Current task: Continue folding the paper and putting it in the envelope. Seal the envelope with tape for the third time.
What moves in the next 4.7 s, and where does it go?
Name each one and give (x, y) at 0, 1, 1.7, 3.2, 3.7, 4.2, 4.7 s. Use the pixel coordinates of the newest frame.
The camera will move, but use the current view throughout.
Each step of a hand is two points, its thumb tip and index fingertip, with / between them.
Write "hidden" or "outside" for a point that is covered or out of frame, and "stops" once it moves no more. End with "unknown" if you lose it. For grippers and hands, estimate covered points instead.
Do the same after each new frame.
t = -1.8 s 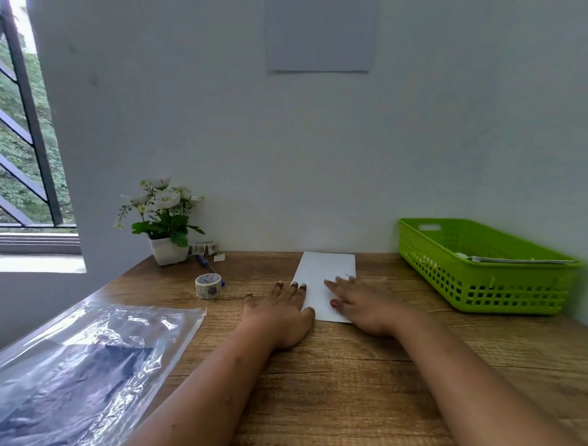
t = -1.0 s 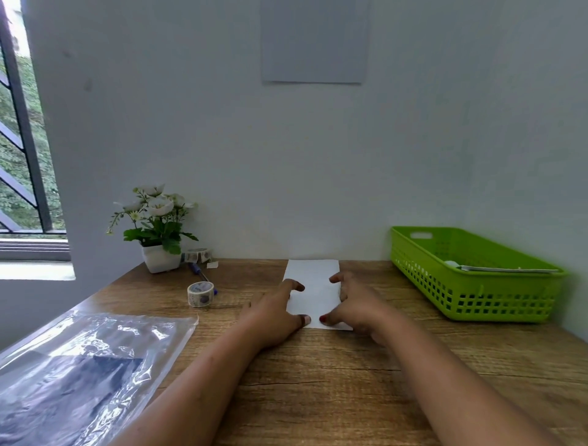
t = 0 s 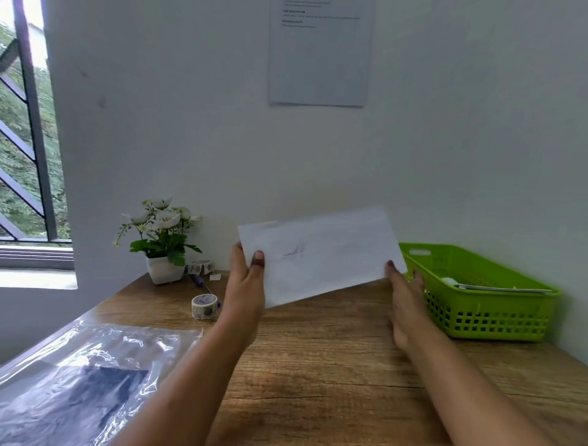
white envelope: (322, 256) (316, 319) (319, 323) stops
patterned tape roll: (205, 306) hidden (299, 284) (306, 286) (310, 284) (308, 280) (305, 274)
left hand: (259, 250)/(262, 239) (207, 303)/(201, 289) (306, 289)/(302, 294) (322, 291)/(313, 295) (316, 290)/(320, 285) (313, 284)/(318, 283) (304, 291)/(310, 282)
right hand: (384, 262)/(400, 264) (357, 308)/(355, 292) (308, 288)/(306, 271) (302, 307)/(303, 282) (307, 300)/(315, 281) (307, 292)/(317, 279) (311, 279)/(317, 266)

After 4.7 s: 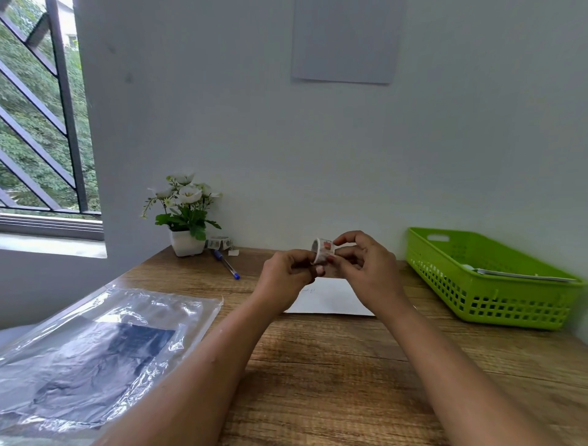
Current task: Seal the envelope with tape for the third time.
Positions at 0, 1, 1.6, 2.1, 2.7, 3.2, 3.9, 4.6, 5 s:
patterned tape roll: (322, 251) (325, 252) (324, 252) (324, 248) (334, 253) (338, 258) (333, 254) (328, 259) (328, 250)
left hand: (320, 268)/(326, 260) (322, 257)/(330, 265) (324, 257)/(331, 266) (324, 254)/(332, 258) (333, 259)/(335, 249) (336, 271)/(337, 264) (325, 266)/(328, 260) (331, 258)/(318, 247) (328, 254)/(308, 241)
right hand: (327, 256)/(334, 244) (334, 254)/(333, 249) (335, 255)/(332, 251) (334, 257)/(332, 256) (339, 254)/(336, 235) (337, 257)/(331, 245) (333, 267)/(333, 244) (330, 271)/(336, 253) (333, 263)/(336, 254)

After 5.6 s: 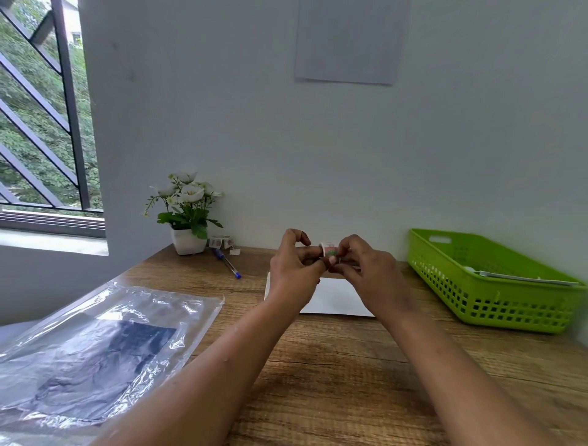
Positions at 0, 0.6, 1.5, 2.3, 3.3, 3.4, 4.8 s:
patterned tape roll: (329, 254) (327, 253) (340, 262) (341, 251) (342, 247) (341, 248) (331, 252)
left hand: (329, 258)/(311, 243) (330, 258)/(313, 244) (327, 267)/(349, 218) (326, 262)/(337, 213) (340, 253)/(321, 197) (336, 256)/(322, 202) (329, 255)/(331, 240)
right hand: (332, 261)/(338, 254) (331, 259)/(338, 252) (343, 254)/(338, 238) (346, 249)/(348, 234) (351, 243)/(354, 225) (350, 244)/(353, 228) (338, 254)/(336, 248)

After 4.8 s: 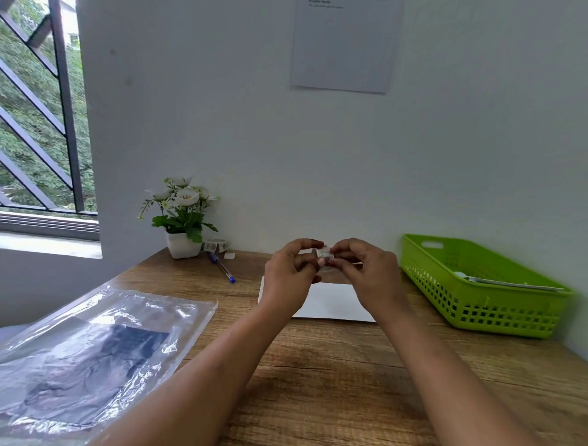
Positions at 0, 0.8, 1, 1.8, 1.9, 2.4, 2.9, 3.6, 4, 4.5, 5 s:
patterned tape roll: (324, 257) (321, 256) (322, 258) (326, 252) (326, 252) (333, 250) (332, 248) (339, 263) (335, 258) (335, 258) (330, 254)
left hand: (322, 260)/(324, 245) (323, 261)/(322, 241) (323, 262)/(323, 242) (314, 267)/(318, 232) (320, 267)/(317, 227) (330, 261)/(335, 239) (330, 254)/(320, 236) (333, 275)/(340, 249) (324, 273)/(336, 246) (328, 268)/(329, 243) (317, 265)/(329, 237)
right hand: (331, 259)/(329, 254) (332, 257)/(331, 253) (333, 257)/(330, 248) (331, 253)/(338, 229) (331, 255)/(335, 230) (337, 253)/(333, 240) (335, 255)/(333, 238) (343, 257)/(341, 248) (340, 258)/(338, 244) (341, 254)/(327, 242) (330, 260)/(333, 242)

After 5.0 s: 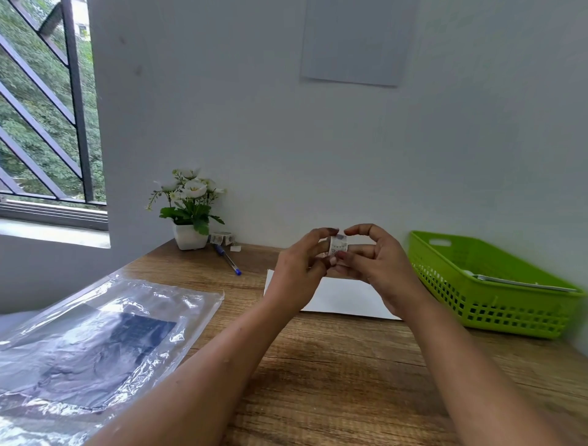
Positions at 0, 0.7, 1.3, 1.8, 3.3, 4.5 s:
patterned tape roll: (337, 248) (336, 244) (337, 251) (327, 245) (333, 260) (330, 259)
left hand: (323, 259)/(336, 232) (319, 255)/(335, 235) (317, 259)/(329, 253) (329, 251)/(312, 228) (330, 260)/(315, 245) (328, 253)/(315, 239)
right hand: (337, 255)/(341, 236) (337, 249)/(342, 227) (335, 257)/(344, 242) (337, 246)/(332, 242) (343, 252)/(338, 251) (342, 245)/(337, 250)

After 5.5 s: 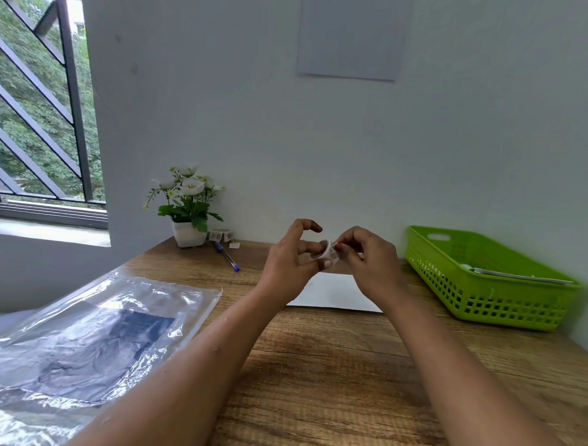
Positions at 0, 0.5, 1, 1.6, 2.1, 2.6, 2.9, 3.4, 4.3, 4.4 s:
white envelope: (334, 291) (334, 291) (334, 291) (334, 291) (334, 291) (334, 291) (334, 291) (314, 293) (299, 312) (298, 312)
patterned tape roll: (325, 254) (323, 257) (313, 257) (311, 261) (292, 242) (240, 258) (216, 266) stops
small piece of patterned tape: hidden hidden (331, 256) (329, 258) (369, 248) (369, 256) (372, 276) (377, 283) (362, 295) (361, 295)
left hand: (330, 260)/(320, 232) (330, 259)/(323, 244) (325, 256)/(327, 248) (321, 257)/(323, 248) (289, 240)/(286, 232) (222, 261)/(224, 253) (278, 257)/(280, 239) (355, 311)/(348, 289) (364, 319)/(353, 294) (363, 319)/(355, 296)
right hand: (340, 243)/(335, 247) (346, 246)/(338, 249) (343, 246)/(335, 248) (335, 247)/(335, 248) (375, 241)/(374, 241) (376, 250)/(374, 251) (378, 279)/(376, 276) (380, 279)/(377, 278) (366, 284)/(353, 289) (366, 285)/(353, 289)

